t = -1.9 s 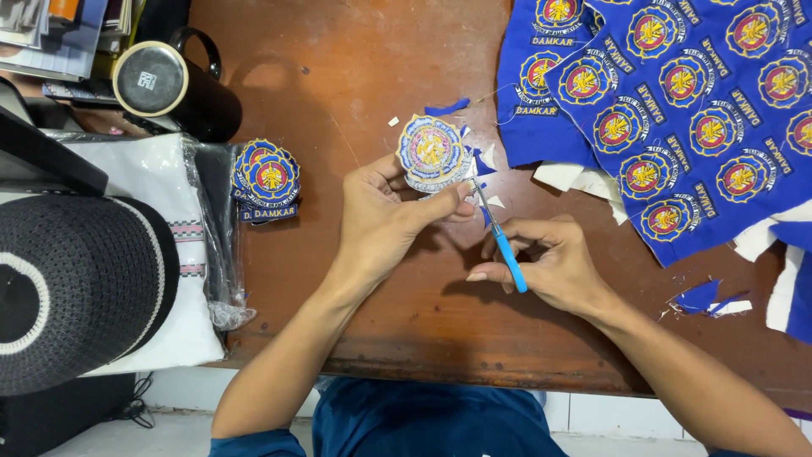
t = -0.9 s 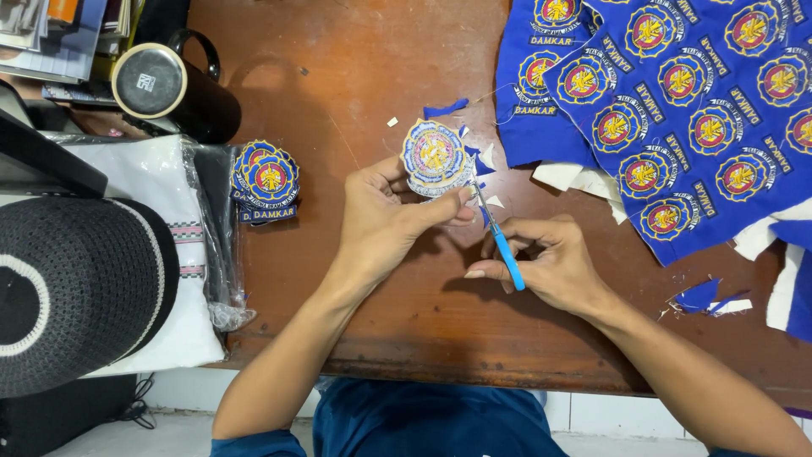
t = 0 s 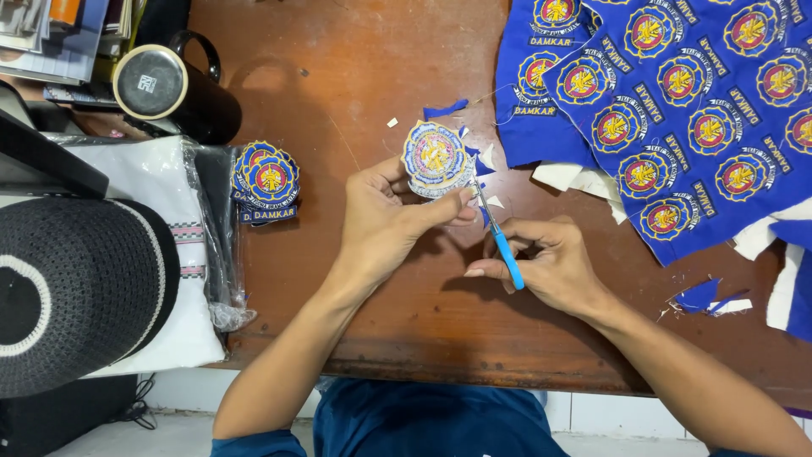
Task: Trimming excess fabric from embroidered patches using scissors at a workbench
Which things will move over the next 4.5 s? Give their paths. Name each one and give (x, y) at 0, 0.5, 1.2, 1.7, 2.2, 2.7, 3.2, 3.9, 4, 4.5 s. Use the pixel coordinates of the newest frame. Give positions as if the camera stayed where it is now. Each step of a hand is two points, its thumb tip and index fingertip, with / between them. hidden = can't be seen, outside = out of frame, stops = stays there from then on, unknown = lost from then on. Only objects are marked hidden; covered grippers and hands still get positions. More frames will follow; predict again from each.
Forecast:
embroidered DAMKAR patch: (438, 160) (434, 156) (442, 201) (445, 214) (455, 229) (469, 249) (468, 198) (431, 169) stops
blue-handled scissors: (497, 234) (506, 232) (519, 211) (520, 208) (564, 191) (535, 210) (557, 194) (507, 222) stops
left hand: (472, 195)/(453, 178) (471, 192)/(451, 174) (470, 198)/(468, 178) (463, 201)/(471, 204) (476, 215)/(472, 233) (500, 212)/(514, 168) (507, 214)/(498, 208) (467, 187)/(464, 196) (463, 193)/(458, 211) (468, 190)/(462, 187)
right hand: (472, 269)/(486, 261) (477, 275)/(490, 256) (485, 241)/(492, 237) (488, 236)/(495, 233) (508, 212)/(517, 197) (491, 241)/(504, 213) (504, 213)/(523, 194) (481, 240)/(500, 226) (480, 240)/(500, 228) (510, 240)/(498, 225)

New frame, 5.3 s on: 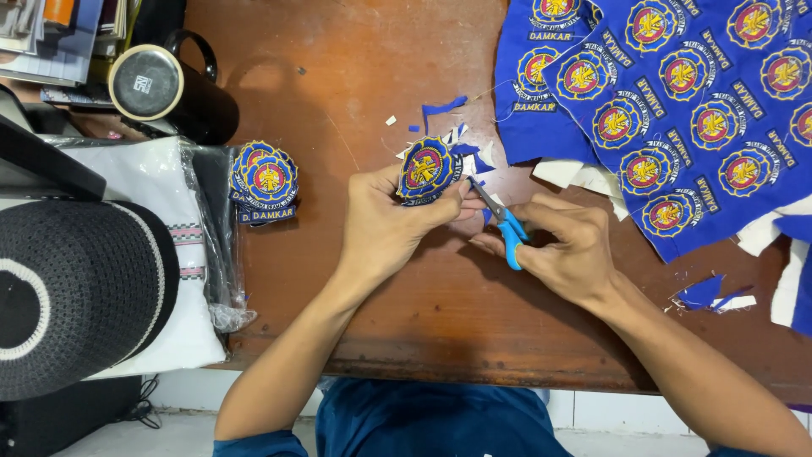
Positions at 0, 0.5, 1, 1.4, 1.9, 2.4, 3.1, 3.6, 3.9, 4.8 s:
blue-handled scissors: (505, 221) (505, 220) (503, 223) (502, 226) (504, 228) (504, 230) (502, 238) stops
left hand: (462, 189)/(455, 184) (471, 189)/(464, 181) (468, 191)/(460, 183) (476, 195)/(470, 187) (471, 202)/(466, 190) (478, 202)/(473, 192) (476, 200)/(470, 198) stops
right hand: (509, 234)/(502, 229) (515, 238)/(501, 227) (484, 240)/(498, 228) (475, 244)/(496, 227) (475, 249)/(494, 230) (470, 262)/(490, 244) (479, 279)/(491, 265) stops

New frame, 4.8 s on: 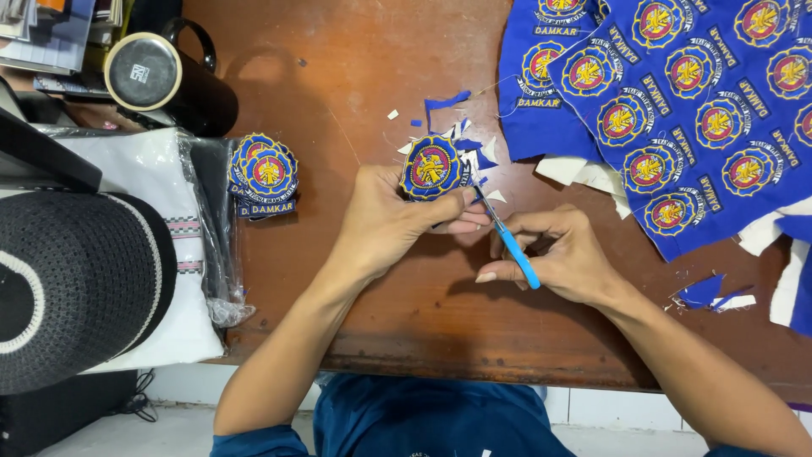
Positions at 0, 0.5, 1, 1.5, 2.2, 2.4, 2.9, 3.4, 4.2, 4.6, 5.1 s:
right hand: (485, 277)/(496, 261) (484, 268)/(494, 257) (482, 279)/(494, 261) (472, 268)/(492, 251) (479, 247)/(499, 234) (478, 247)/(500, 234) (502, 240)/(499, 231) (483, 244)/(499, 236) (469, 263)/(493, 249) (477, 277)/(491, 262) (478, 279)/(491, 263)

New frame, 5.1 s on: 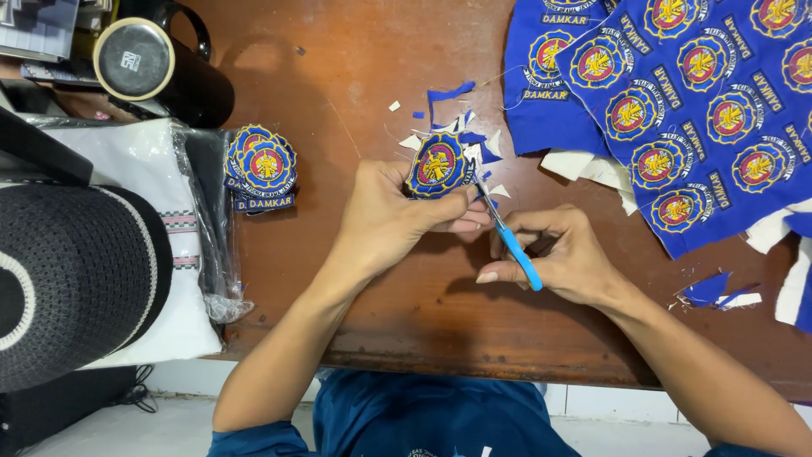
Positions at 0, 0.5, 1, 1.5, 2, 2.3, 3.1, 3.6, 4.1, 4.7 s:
embroidered DAMKAR patch: (439, 166) (439, 167) (437, 165) (436, 165) (437, 164) (436, 164) (426, 152) (437, 182) (454, 213) (456, 217)
left hand: (485, 195)/(476, 197) (486, 196)/(477, 198) (483, 195)/(476, 196) (481, 195)/(475, 196) (480, 194)/(475, 197) (480, 195)/(475, 197) (476, 174)/(467, 172) (489, 184)/(469, 156) (481, 184)/(471, 168) (487, 188)/(481, 171)

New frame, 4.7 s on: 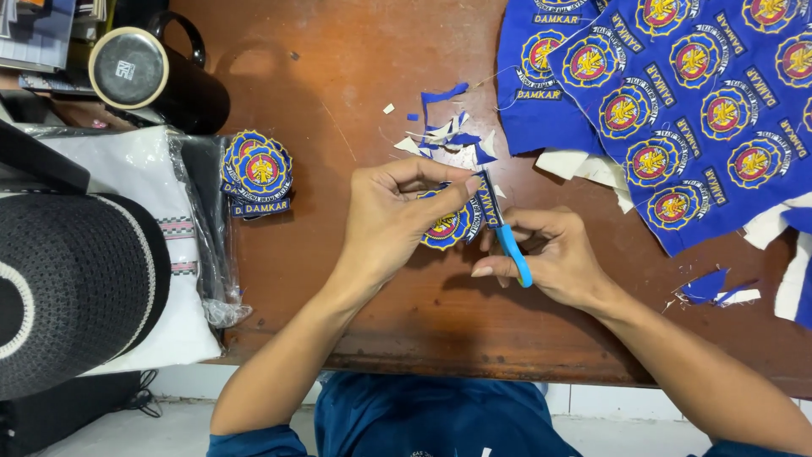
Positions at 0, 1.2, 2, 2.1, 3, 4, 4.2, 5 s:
right hand: (477, 273)/(486, 253) (466, 263)/(486, 240) (473, 238)/(499, 220) (475, 236)/(503, 220) (478, 235)/(502, 223) (479, 233)/(496, 226) (471, 244)/(497, 228) (469, 241)/(499, 223)

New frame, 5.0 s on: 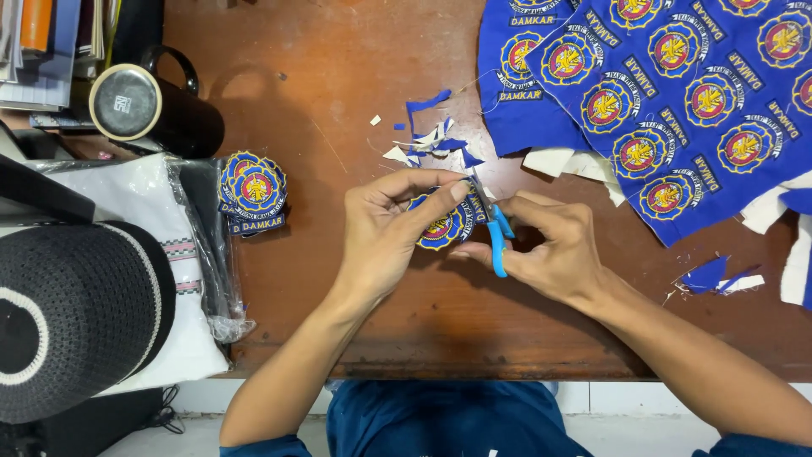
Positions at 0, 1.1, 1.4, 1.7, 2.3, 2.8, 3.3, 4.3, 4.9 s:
embroidered DAMKAR patch: (443, 220) (434, 219) (432, 218) (432, 217) (433, 218) (429, 215) (422, 200) (418, 189) (381, 221)
blue-handled scissors: (494, 221) (492, 219) (492, 218) (491, 217) (492, 216) (492, 216) (490, 215) (505, 205) (514, 200)
left hand: (472, 190)/(462, 173) (457, 185)/(448, 171) (457, 185)/(446, 169) (455, 183)/(445, 170) (458, 184)/(449, 170) (459, 181)/(449, 167) (444, 172)/(432, 155) (433, 166)/(419, 141) (394, 204)/(380, 172)
right hand: (456, 244)/(485, 225) (464, 244)/(487, 227) (464, 235)/(480, 223) (464, 234)/(483, 227) (465, 234)/(482, 223) (455, 239)/(478, 225) (458, 239)/(483, 225) (472, 225)/(490, 206) (493, 246)/(573, 215)

